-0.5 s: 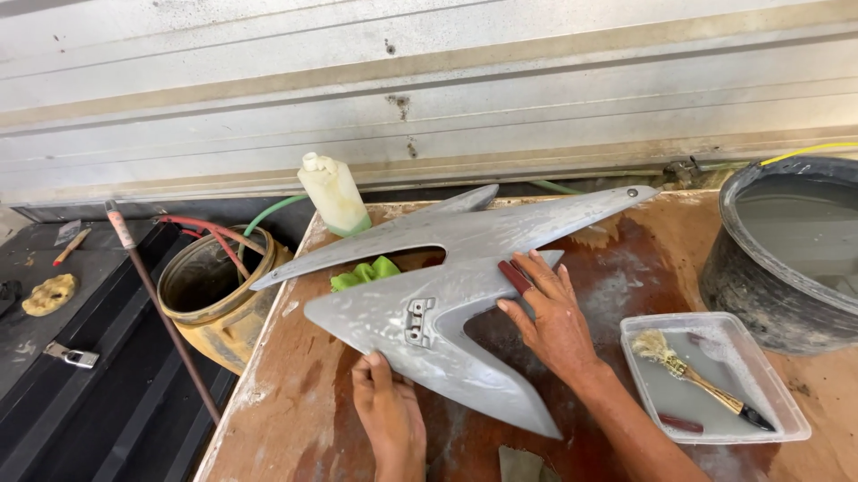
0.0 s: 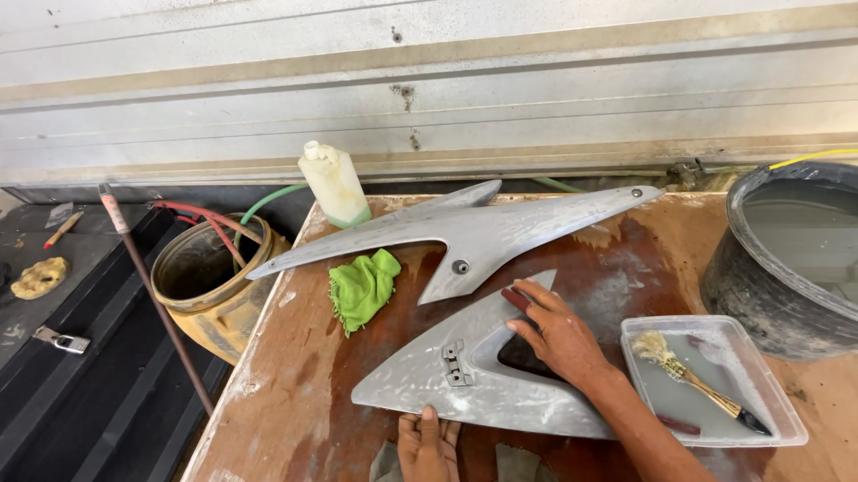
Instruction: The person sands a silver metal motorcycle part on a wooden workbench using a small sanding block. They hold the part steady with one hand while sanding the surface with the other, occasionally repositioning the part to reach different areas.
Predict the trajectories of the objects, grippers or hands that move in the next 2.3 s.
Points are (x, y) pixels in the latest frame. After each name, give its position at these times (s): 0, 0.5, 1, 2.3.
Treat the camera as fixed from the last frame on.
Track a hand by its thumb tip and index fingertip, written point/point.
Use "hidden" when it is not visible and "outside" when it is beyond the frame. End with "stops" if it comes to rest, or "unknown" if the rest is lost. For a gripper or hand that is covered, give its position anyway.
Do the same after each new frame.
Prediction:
dark red sanding block: (516, 300) (509, 301) (525, 332) (639, 359)
left hand: (425, 413)/(429, 407) (428, 409)/(430, 412) (431, 398)/(432, 396) (614, 401)/(611, 376)
right hand: (513, 327)/(516, 305) (505, 329)/(527, 334) (519, 351)/(521, 333) (637, 375)/(644, 376)

